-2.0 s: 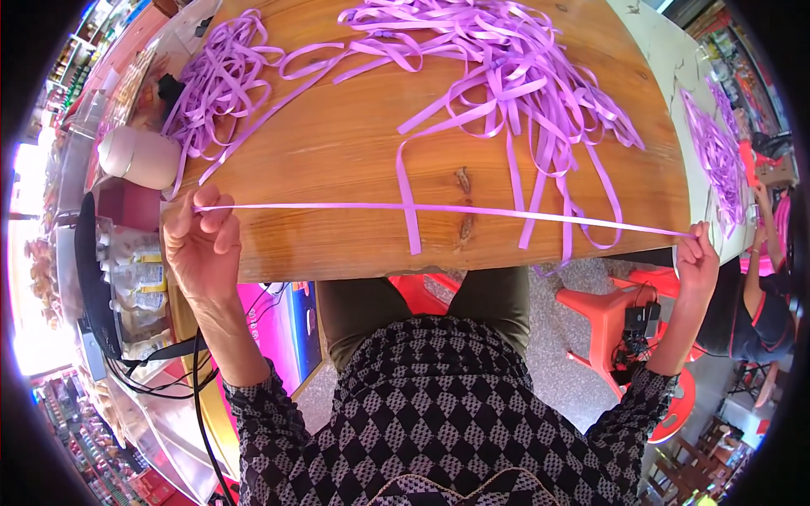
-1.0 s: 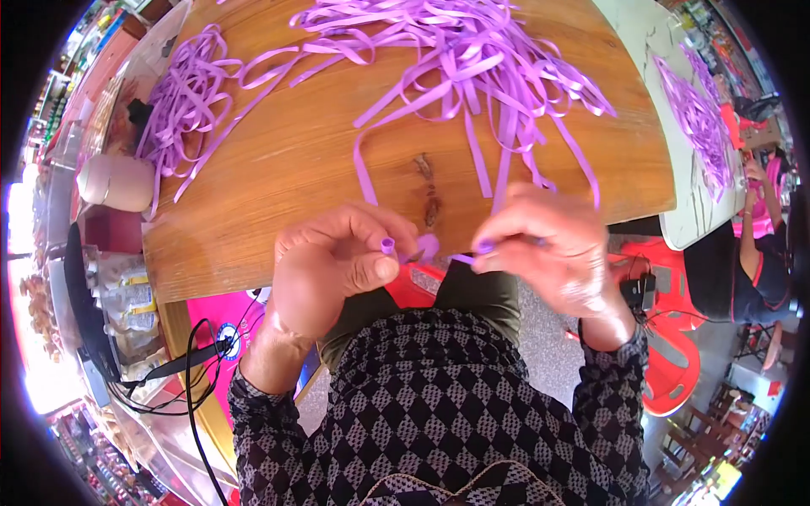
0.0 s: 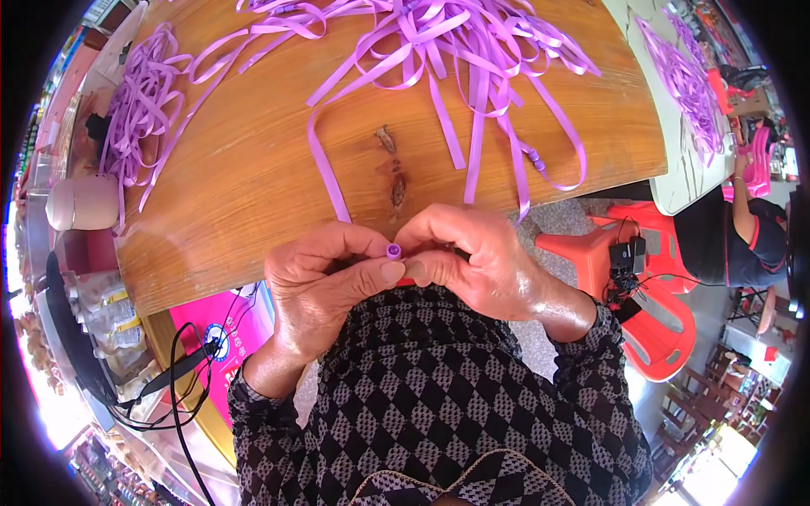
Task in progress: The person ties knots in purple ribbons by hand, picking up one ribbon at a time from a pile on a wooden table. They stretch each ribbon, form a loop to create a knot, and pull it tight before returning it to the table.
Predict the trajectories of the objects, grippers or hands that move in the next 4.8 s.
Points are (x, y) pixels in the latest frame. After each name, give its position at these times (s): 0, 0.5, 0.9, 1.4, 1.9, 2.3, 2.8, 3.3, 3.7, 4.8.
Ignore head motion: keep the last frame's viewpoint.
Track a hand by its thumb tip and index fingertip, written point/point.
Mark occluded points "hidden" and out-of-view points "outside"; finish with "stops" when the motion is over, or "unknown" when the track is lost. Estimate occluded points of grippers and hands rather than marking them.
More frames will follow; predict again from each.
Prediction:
purple ribbon: (394, 252) (402, 254) (404, 262) (403, 258) (400, 255) (398, 248) (401, 258) (404, 253) (383, 237) hidden
purple ribbon: (202, 99) (202, 99) (202, 99) (202, 99) (202, 99) (202, 99) (202, 99) (202, 99) (207, 93) (223, 78)
left hand: (394, 262)/(385, 248) (391, 270)/(383, 258) (401, 280)/(389, 264) (400, 274)/(394, 256) (400, 269)/(391, 249) (393, 257)/(381, 243) (399, 262)/(389, 246) (387, 261)/(392, 238) (384, 254)/(378, 227) (202, 97)/(195, 100)
right hand: (403, 273)/(412, 258) (423, 250)/(433, 237) (432, 260)/(439, 250) (428, 258)/(437, 251) (414, 257)/(419, 242) (410, 255)/(414, 237) (407, 255)/(418, 248) (409, 252)/(413, 243) (405, 226)/(395, 218) (498, 172)/(489, 166)

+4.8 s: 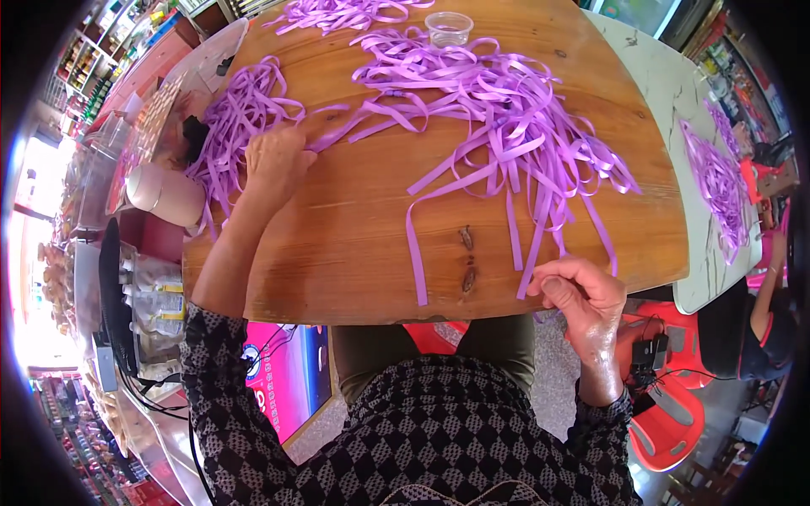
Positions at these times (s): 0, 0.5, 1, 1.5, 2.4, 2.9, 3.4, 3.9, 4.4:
purple ribbon: (332, 137) (437, 170) (402, 207) (454, 278) (428, 286) (450, 295) (452, 284) (458, 286) (445, 287)
left hand: (307, 146)/(299, 146) (443, 213)/(447, 231) (410, 222)/(399, 199) (448, 267)/(438, 294) (429, 284)/(418, 292) (461, 276)/(470, 272) (465, 298)/(467, 283) (463, 298)/(463, 275) (447, 291)/(451, 279)
right hand: (549, 277)/(542, 271) (473, 286)/(477, 251) (490, 301)/(489, 295) (529, 306)/(535, 299) (516, 273)/(525, 262) (478, 296)/(484, 287) (474, 275)/(483, 268) (484, 270)/(472, 272) (456, 306)/(469, 257)

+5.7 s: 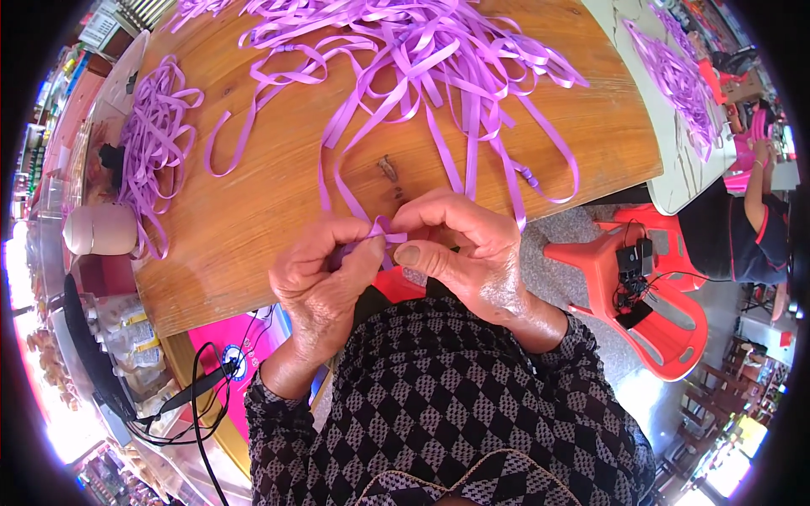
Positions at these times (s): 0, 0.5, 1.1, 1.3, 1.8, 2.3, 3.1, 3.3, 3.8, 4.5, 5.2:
left hand: (372, 239)/(370, 237) (377, 242)/(372, 242) (375, 243)/(370, 243) (376, 242)/(369, 244) (378, 240)/(371, 241) (389, 248)/(380, 239) (382, 228)/(384, 231) (383, 229)/(383, 227) (389, 236)/(393, 233) (391, 245)/(393, 241) (401, 256)/(395, 247)
right hand: (405, 251)/(400, 227) (409, 246)/(403, 232) (405, 250)/(410, 227) (407, 247)/(406, 231) (403, 246)/(410, 228) (416, 232)/(425, 229) (410, 251)/(410, 228) (410, 247)/(413, 218) (409, 255)/(419, 225) (433, 239)/(434, 211) (410, 263)/(415, 238)

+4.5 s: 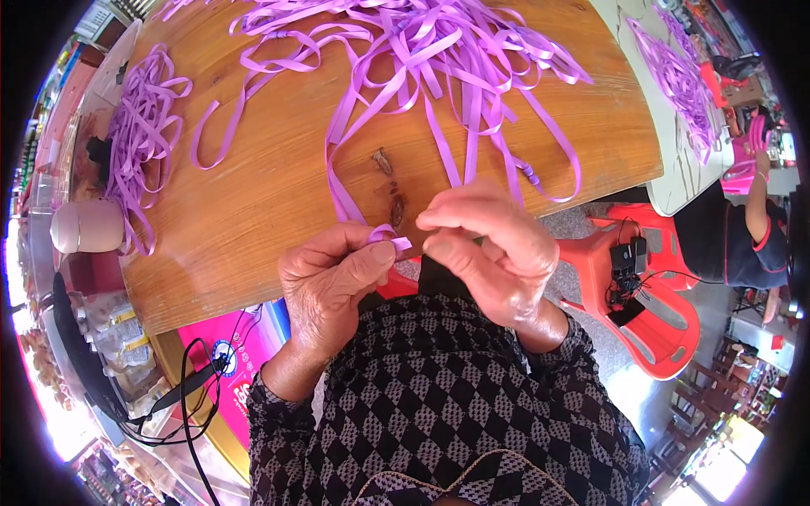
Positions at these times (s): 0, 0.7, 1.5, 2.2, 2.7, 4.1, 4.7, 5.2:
purple ribbon: (378, 233) (384, 241) (405, 253) (363, 257) (358, 266) (274, 209) (286, 201) (285, 205)
left hand: (385, 245)/(386, 240) (395, 256)/(389, 246) (393, 263)/(395, 245) (335, 255)/(321, 218) (397, 271)/(389, 232) (404, 260)/(399, 245) (404, 246)/(405, 237) (411, 252)/(407, 246)
right hand: (429, 239)/(431, 209) (405, 264)/(410, 238) (410, 261)/(428, 245) (434, 243)/(447, 242) (437, 247)/(451, 252) (429, 244)/(439, 238) (423, 253)/(432, 231) (426, 253)/(430, 236)

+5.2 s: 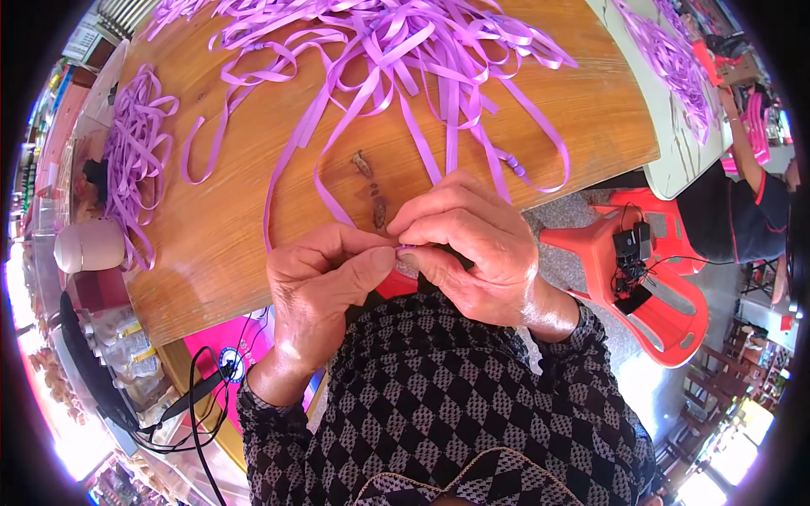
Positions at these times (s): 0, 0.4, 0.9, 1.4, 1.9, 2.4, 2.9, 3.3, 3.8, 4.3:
purple ribbon: (267, 215) (264, 219) (263, 220) (256, 220) (254, 221) (251, 224) (257, 220) (263, 205) (246, 159) (289, 132)
left hand: (393, 254)/(389, 248) (383, 256)/(382, 253) (393, 268)/(387, 262) (381, 265)/(378, 264) (396, 304)/(381, 293) (375, 284)/(363, 279) (391, 302)/(381, 295) (352, 317)/(334, 309) (84, 281)/(91, 275) (102, 225)/(102, 223)
right hand: (409, 254)/(409, 237) (400, 274)/(401, 247) (413, 269)/(417, 257) (407, 288)/(416, 246) (428, 311)/(431, 295) (438, 265)/(432, 225) (435, 269)/(416, 257) (390, 280)/(361, 233) (401, 66)/(389, 58) (537, 39)/(536, 45)

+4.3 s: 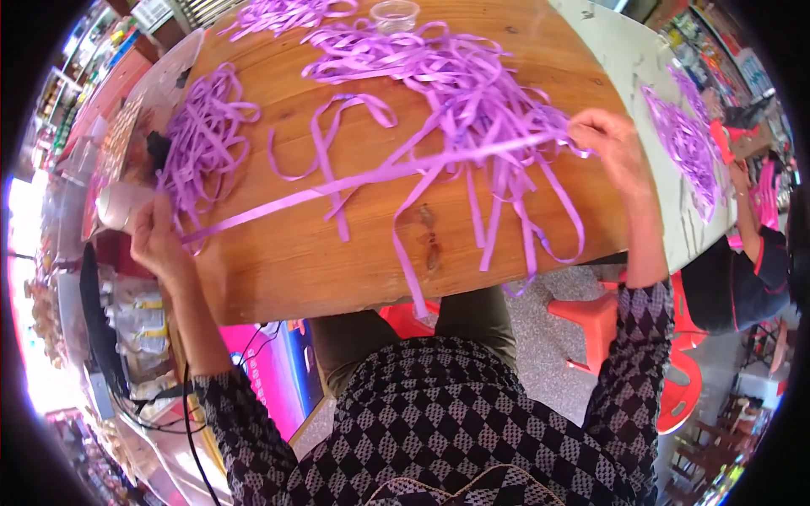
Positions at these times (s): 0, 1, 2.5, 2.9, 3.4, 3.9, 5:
purple ribbon: (373, 175) (443, 194) (495, 101) (508, 117) (516, 143) (553, 37) (562, 48)
purple ribbon: (395, 219) (395, 219) (395, 219) (395, 219) (395, 219) (395, 219) (379, 231)
left hand: (159, 197)/(159, 195) (177, 199)/(183, 196) (288, 143)/(285, 150) (306, 130)/(301, 142) (472, 142)/(463, 148) (348, 219)/(350, 216) (375, 210)/(380, 193)
right hand: (572, 132)/(570, 137) (591, 156)/(579, 141) (665, 112)/(664, 115) (690, 131)/(687, 128) (488, 147)/(483, 160) outside (415, 291)/(408, 283)

